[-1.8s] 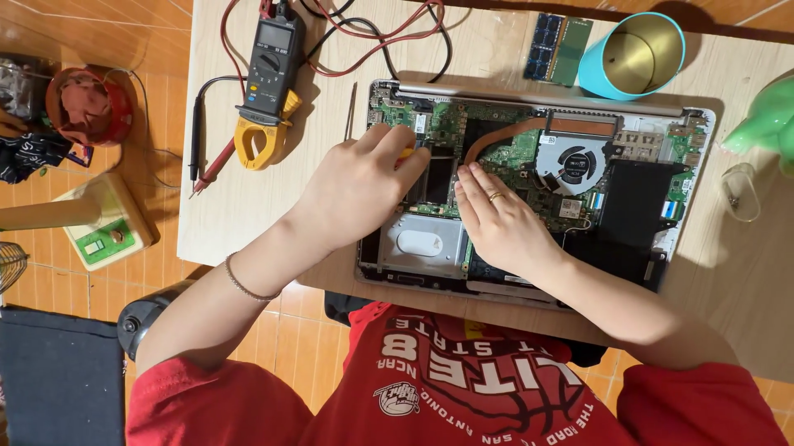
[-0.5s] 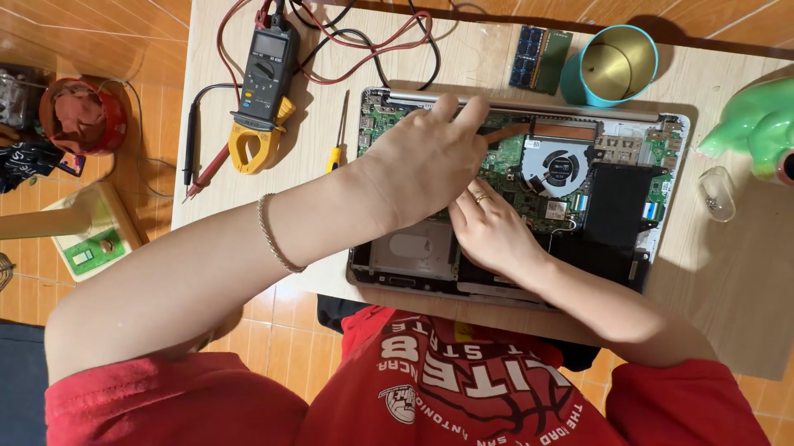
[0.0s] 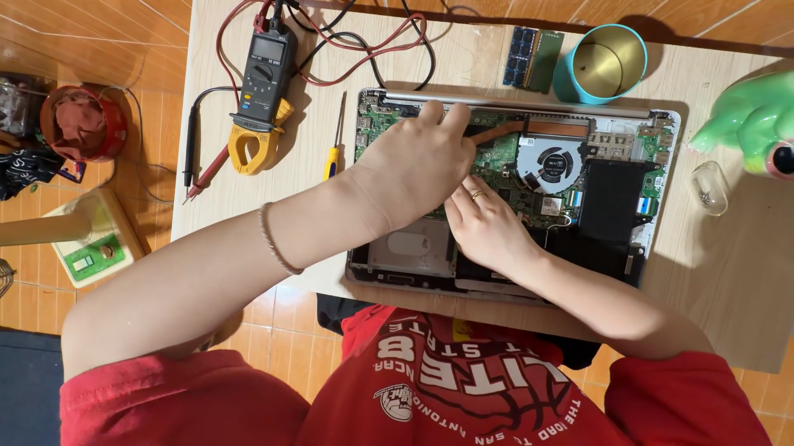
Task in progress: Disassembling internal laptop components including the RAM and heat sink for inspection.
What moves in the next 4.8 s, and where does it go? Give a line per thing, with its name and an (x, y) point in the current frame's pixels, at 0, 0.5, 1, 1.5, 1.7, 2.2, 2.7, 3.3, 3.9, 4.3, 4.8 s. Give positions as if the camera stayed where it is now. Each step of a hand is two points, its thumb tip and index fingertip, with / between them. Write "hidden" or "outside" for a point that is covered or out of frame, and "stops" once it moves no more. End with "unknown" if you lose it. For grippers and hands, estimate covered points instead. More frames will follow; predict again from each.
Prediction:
yellow and red screwdriver: hidden hidden hidden hidden hidden hidden hidden hidden (417, 151) (370, 141) (384, 163)
tiny screw: hidden hidden hidden hidden hidden hidden hidden hidden hidden (441, 148) (449, 173)
left hand: (441, 154)/(446, 142) (445, 148)/(440, 146) (442, 146)/(443, 139) (441, 157)/(447, 148) (438, 144)/(434, 141) (441, 148)/(437, 141) (451, 156)/(448, 151) (437, 148)/(432, 138) (428, 132)/(391, 135) (357, 115)/(349, 133) (368, 138)/(364, 154)
right hand: (462, 214)/(455, 190) (461, 211)/(453, 192) (461, 213)/(452, 186) (461, 212)/(449, 188) (459, 213)/(448, 187) (459, 213)/(450, 185) (459, 214)/(447, 187) (456, 214)/(448, 184) (458, 204)/(450, 185) (470, 191)/(454, 183) (452, 183)/(451, 156)

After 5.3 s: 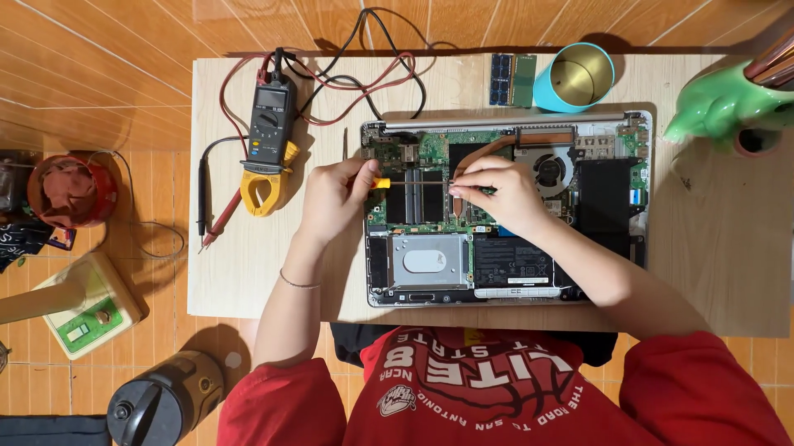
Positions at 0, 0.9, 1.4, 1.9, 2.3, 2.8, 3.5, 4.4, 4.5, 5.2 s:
yellow and red screwdriver: (390, 183) (372, 163) (368, 162) (362, 150) (352, 135) (367, 138) (445, 79) (491, 43) (490, 41) (445, 113)
blue RAM stick: (501, 79) (501, 79) (501, 79) (501, 79) (501, 79) (501, 79) (501, 79) (501, 79) (505, 77) (540, 125)
left hand: (375, 164)/(373, 175) (350, 147)/(354, 156) (348, 145)/(350, 157) (344, 141)/(350, 145) (347, 143)/(341, 132) (358, 147)/(359, 130) (480, 81)/(461, 76) (491, 73)/(483, 42) (488, 72)/(478, 41) (477, 120)/(461, 118)
right hand: (456, 191)/(453, 183) (588, 65)/(593, 54) (589, 59)/(600, 63) (561, 98)/(566, 98) (514, 149)/(516, 140) (473, 197)/(469, 172) (477, 196)/(472, 172) (489, 183)/(485, 172) (488, 182)/(484, 172) (523, 150)/(510, 151)

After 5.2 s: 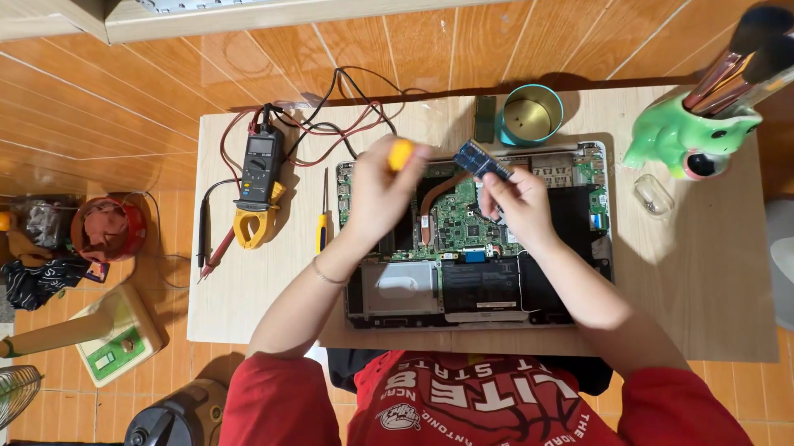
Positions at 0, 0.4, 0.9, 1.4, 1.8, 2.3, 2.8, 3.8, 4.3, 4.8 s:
yellow and red screwdriver: (399, 155) (388, 214) (409, 214) (409, 220) (406, 222) (414, 220) (418, 226) (336, 171) (332, 160) (277, 156)
blue RAM stick: (481, 162) (481, 171) (475, 174) (475, 175) (474, 175) (467, 179) (467, 180) (428, 115) (414, 117) (414, 117)
left hand: (427, 160)/(416, 158) (374, 221)/(378, 205) (405, 220)/(403, 208) (402, 224)/(402, 215) (398, 225)/(400, 218) (407, 224)/(408, 217) (410, 229)/(413, 224) (329, 174)/(333, 163) (326, 166)/(329, 156) (263, 168)/(271, 158)
right hand: (485, 182)/(476, 183) (496, 175)/(488, 181) (492, 179)/(484, 185) (490, 181)/(485, 190) (491, 180)/(488, 193) (498, 178)/(485, 197) (496, 180)/(487, 199) (439, 110)/(456, 117) (504, 293)/(518, 241) (600, 367)/(601, 311)

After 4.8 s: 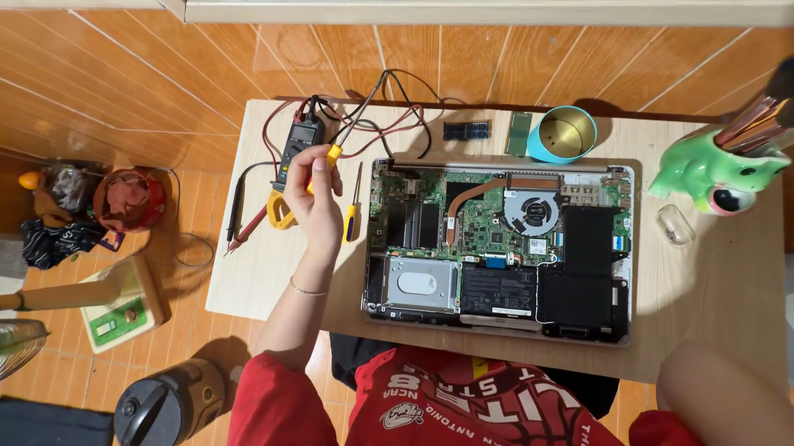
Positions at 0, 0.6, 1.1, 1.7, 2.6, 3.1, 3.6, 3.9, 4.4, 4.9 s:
yellow and red screwdriver: (334, 152) (357, 205) (380, 219) (427, 215) (422, 206) hidden hidden hidden hidden hidden
left hand: (319, 161)/(327, 154) (356, 214)/(347, 206) (377, 230)/(371, 218) (418, 226)/(423, 215) (421, 217)/(428, 209) (462, 222)/(460, 219) (466, 209)/(467, 194) (465, 208)/(467, 192) (469, 214)/(487, 188) (466, 214)/(471, 197)
right hand: (641, 382)/(648, 329) (562, 316)/(558, 300) unknown

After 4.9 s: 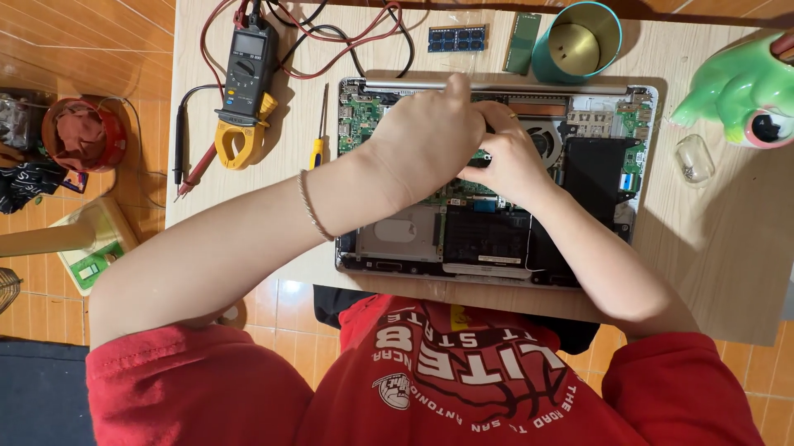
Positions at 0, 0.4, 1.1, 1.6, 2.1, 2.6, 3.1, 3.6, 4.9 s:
yellow and red screwdriver: hidden hidden hidden hidden (400, 135) (374, 127) (373, 129) (382, 144) (504, 43)
left hand: (451, 142)/(458, 119) (455, 146)/(483, 110) (449, 139)/(466, 119) (454, 145)/(454, 133) (398, 103)/(384, 106) (350, 94)/(370, 111) (350, 98)/(368, 112) (383, 130)/(368, 134) (508, 13)/(489, 24)
right hand: (455, 174)/(459, 144) (455, 175)/(457, 142) (454, 175)/(458, 146) (454, 172)/(460, 135) (451, 176)/(450, 147) (455, 165)/(452, 151) (450, 166)/(452, 155) (484, 140)/(474, 129) (506, 118)/(507, 101)

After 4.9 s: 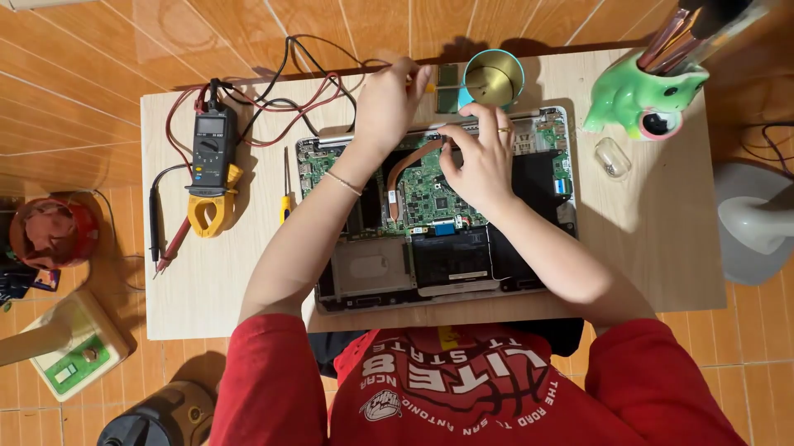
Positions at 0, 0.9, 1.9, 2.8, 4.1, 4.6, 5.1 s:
yellow and red screwdriver: (429, 88) (357, 224) hidden hidden hidden hidden hidden
left hand: (426, 65)/(414, 75) (347, 246)/(358, 227) (388, 248)/(386, 243) (394, 237)/(394, 229) (402, 232)/(400, 224) (400, 237)/(401, 225) (403, 238)/(400, 231)
right hand: (446, 148)/(444, 134) (410, 224)/(401, 218) (415, 223)/(414, 213) (414, 216)/(411, 207) (419, 211)/(415, 204) (414, 216)/(412, 201) (413, 214)/(411, 203)

